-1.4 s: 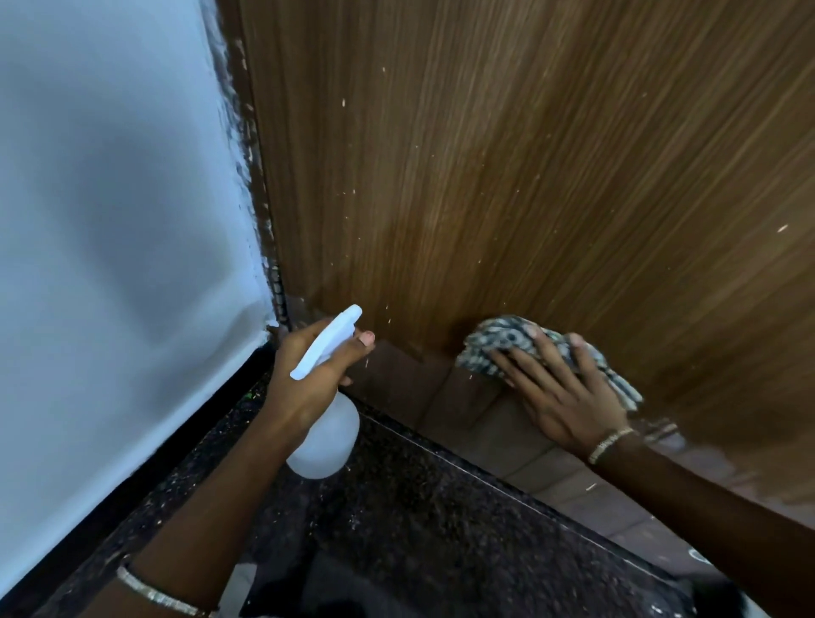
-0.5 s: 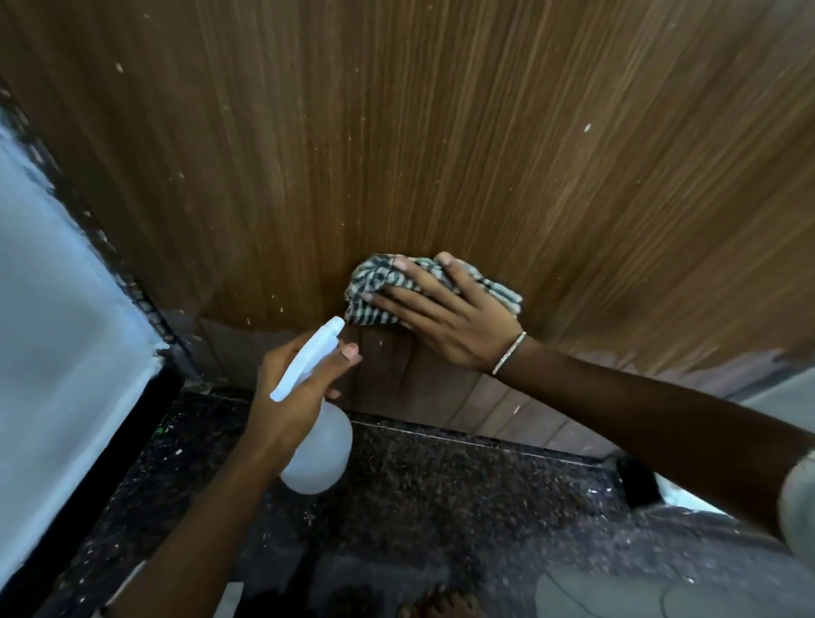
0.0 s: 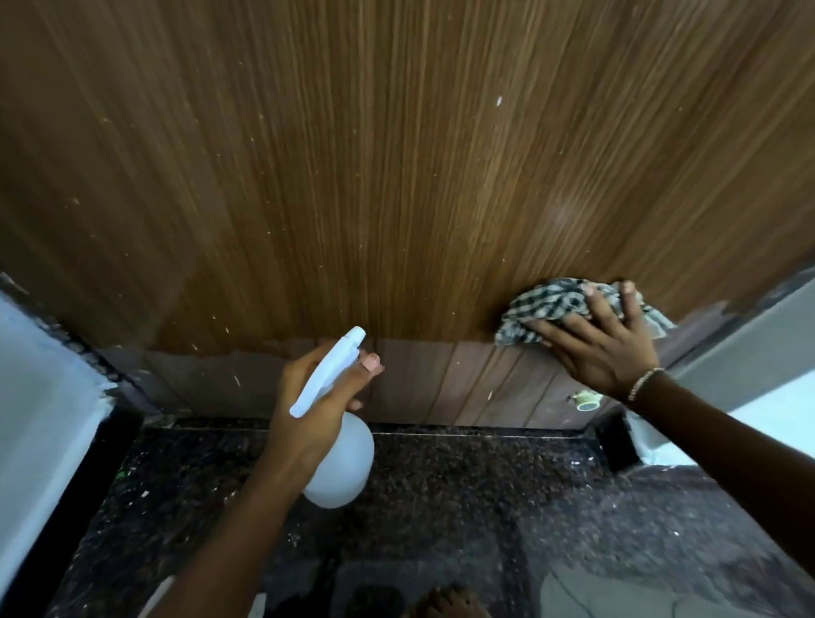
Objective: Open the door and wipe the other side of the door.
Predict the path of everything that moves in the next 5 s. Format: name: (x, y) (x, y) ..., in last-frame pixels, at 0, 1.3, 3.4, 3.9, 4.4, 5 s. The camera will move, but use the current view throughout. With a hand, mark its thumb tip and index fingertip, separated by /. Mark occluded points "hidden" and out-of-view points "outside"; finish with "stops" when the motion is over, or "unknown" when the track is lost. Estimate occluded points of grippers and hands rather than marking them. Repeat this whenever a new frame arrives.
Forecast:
white spray bottle: (335, 428) (502, 403) (450, 434) (437, 449) (435, 444) (428, 434)
checkered cloth: (570, 308) (803, 238) (683, 308) (597, 362) (546, 394) (534, 389)
left hand: (371, 362)/(374, 357) (550, 354)/(518, 343) (499, 396)/(483, 398) (492, 406)/(472, 425) (483, 405)/(472, 406) (468, 389)/(465, 384)
right hand: (542, 330)/(525, 300) (741, 266)/(799, 242) (634, 321)/(678, 299) (572, 382)/(577, 353) (538, 425)/(515, 392) (521, 404)/(512, 384)

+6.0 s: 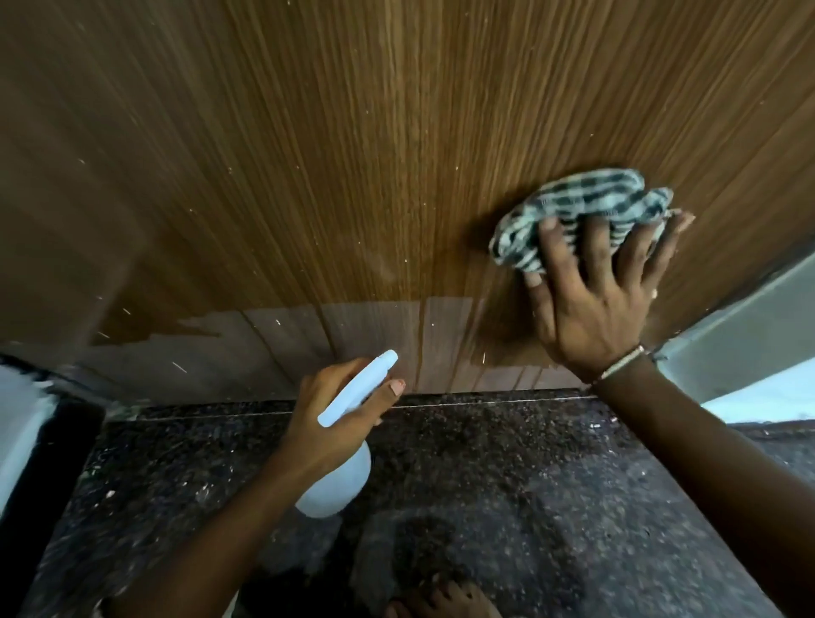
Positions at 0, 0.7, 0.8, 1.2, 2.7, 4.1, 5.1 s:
white spray bottle: (341, 446) (302, 465) (285, 471) (248, 478) (163, 495) (87, 536) (55, 555)
checkered cloth: (579, 217) (477, 223) (474, 241) (405, 280) (293, 273) (224, 359) (152, 338)
left hand: (400, 382)/(389, 395) (362, 381)/(352, 400) (348, 381)/(340, 405) (301, 394)/(291, 408) (206, 403)/(201, 408) (128, 433)/(125, 436) (93, 443)/(86, 455)
right hand: (525, 267)/(537, 212) (444, 267)/(451, 212) (446, 283)/(457, 232) (396, 308)/(372, 273) (301, 315)/(255, 275) (248, 381)/(189, 359) (183, 366)/(112, 340)

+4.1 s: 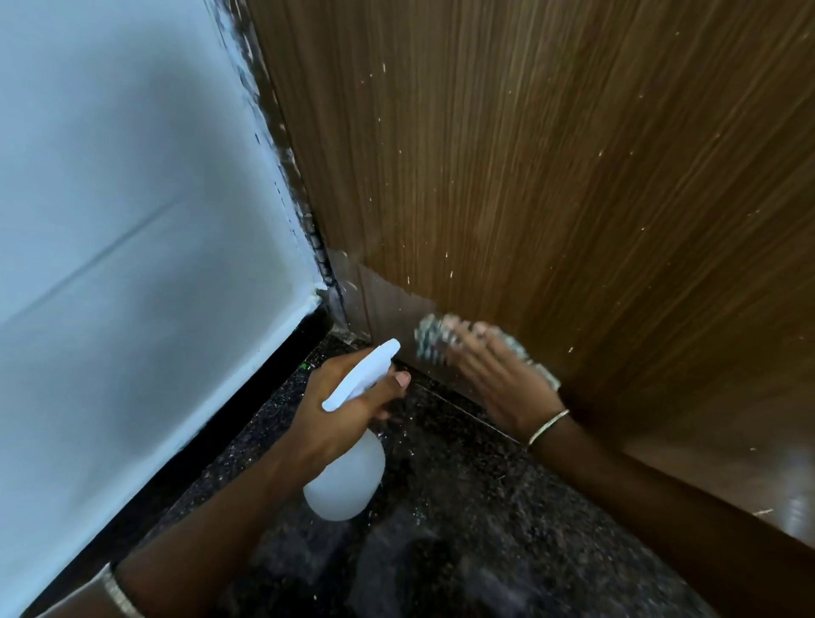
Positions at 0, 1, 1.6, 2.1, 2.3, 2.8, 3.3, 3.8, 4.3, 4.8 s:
white spray bottle: (349, 441) (329, 442) (308, 444) (276, 440) (265, 446) (236, 461) (229, 452) (232, 447) (241, 453) (243, 459)
checkered cloth: (469, 344) (442, 301) (425, 317) (400, 324) (393, 294) (395, 326) (355, 284) (339, 238) (348, 260) (362, 312)
left hand: (403, 374)/(402, 376) (382, 369)/(376, 376) (363, 362)/(359, 372) (326, 353)/(325, 360) (311, 358)/(310, 371) (288, 357)/(286, 374) (273, 352)/(275, 363) (277, 348)/(278, 363) (288, 351)/(283, 367) (289, 353)/(284, 378)
right hand: (474, 374)/(444, 330) (450, 337)/(415, 288) (425, 344)/(395, 303) (399, 353)/(373, 311) (393, 321)/(367, 279) (393, 357)/(372, 320) (351, 317)/(334, 275) (342, 278)/(322, 229) (352, 293)/(329, 248) (365, 341)/(342, 305)

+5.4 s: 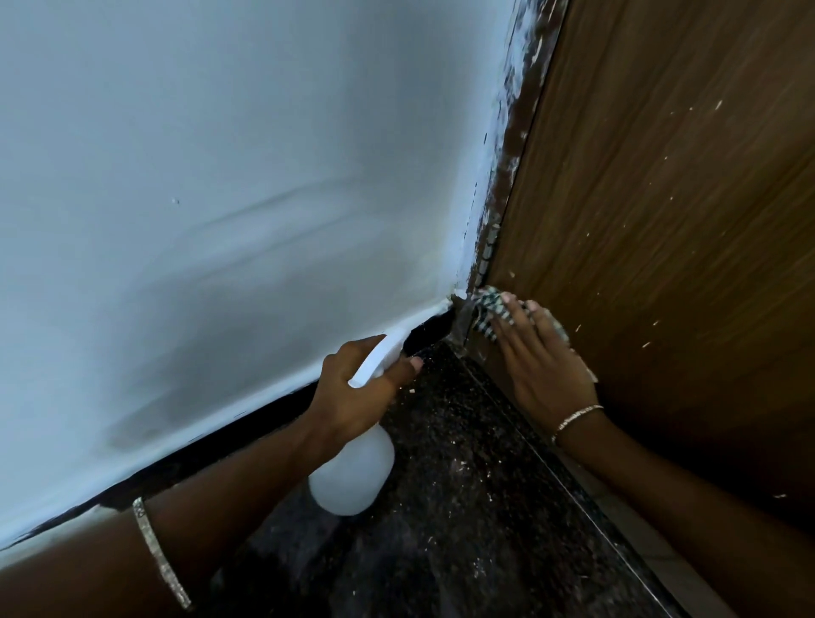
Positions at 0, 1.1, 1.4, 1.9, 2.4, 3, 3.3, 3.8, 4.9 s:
white spray bottle: (358, 433) (349, 424) (359, 422) (373, 422) (382, 428) (420, 421) (419, 438) (415, 433) (417, 445)
checkered cloth: (514, 320) (481, 346) (540, 419) (477, 339) (528, 403) (643, 539) (596, 486) (576, 462) (609, 503)
left hand: (418, 357)/(397, 378) (412, 346)/(402, 358) (419, 348)/(410, 359) (431, 352)/(422, 361) (443, 362)/(435, 364) (483, 357)/(471, 363) (486, 373)/(484, 376) (479, 370)/(474, 373) (484, 385)/(475, 388)
right hand: (511, 358)/(503, 307) (472, 370)/(465, 334) (553, 457)/(540, 407) (473, 366)/(465, 326) (523, 437)/(514, 389) (651, 602)/(625, 529) (600, 519)/(574, 466) (574, 495)/(563, 439) (624, 544)/(586, 492)

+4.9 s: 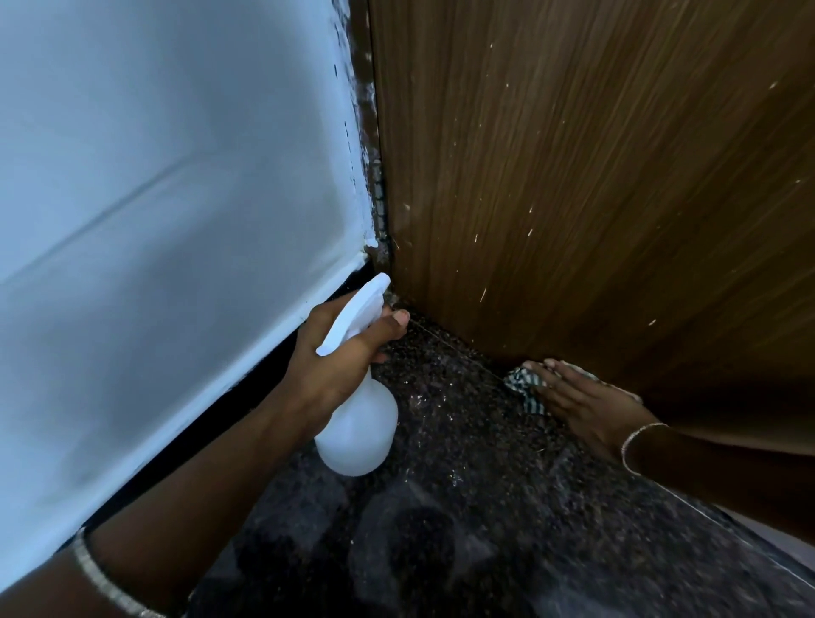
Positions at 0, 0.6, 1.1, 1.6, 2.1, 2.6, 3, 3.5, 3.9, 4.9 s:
white spray bottle: (357, 387) (360, 382) (352, 396) (324, 389) (393, 401) (513, 423) (500, 457) (472, 474) (492, 456) (509, 445)
checkered cloth: (548, 385) (448, 313) (516, 364) (405, 290) (569, 398) (775, 344) (604, 410) (746, 504) (572, 404) (578, 405)
left hand: (402, 313)/(396, 319) (408, 308)/(396, 316) (399, 324)/(392, 337) (367, 312)/(357, 326) (445, 332)/(434, 342) (589, 373)/(565, 383) (589, 405)/(548, 422) (587, 441)/(548, 446) (576, 424)/(551, 430) (596, 412)/(599, 397)
right hand: (567, 413)/(528, 383) (458, 344)/(446, 305) (528, 393)/(502, 355) (415, 316)/(395, 276) (596, 429)/(554, 396) (793, 402)/(741, 338) (629, 448)/(604, 396) outside (605, 417)/(589, 368) (580, 452)/(560, 400)

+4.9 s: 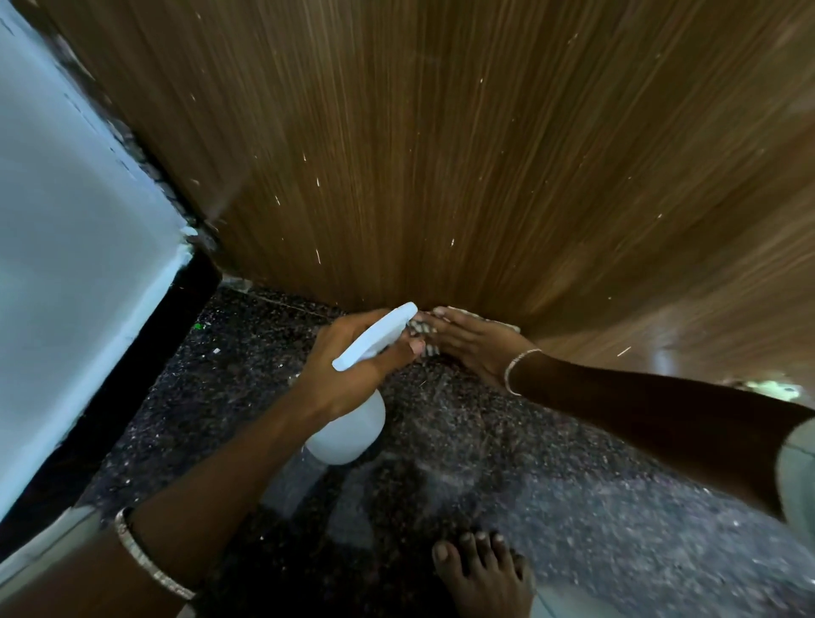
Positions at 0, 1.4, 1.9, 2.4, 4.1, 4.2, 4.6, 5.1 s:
white spray bottle: (353, 398) (407, 415) (451, 412) (501, 409) hidden hidden (511, 398) (634, 422)
checkered cloth: (443, 333) hidden hidden hidden (713, 423) (713, 425) (658, 409) outside
left hand: (422, 340)/(423, 325) (474, 369)/(458, 383) (521, 375)/(503, 387) (574, 376)/(551, 385) unknown

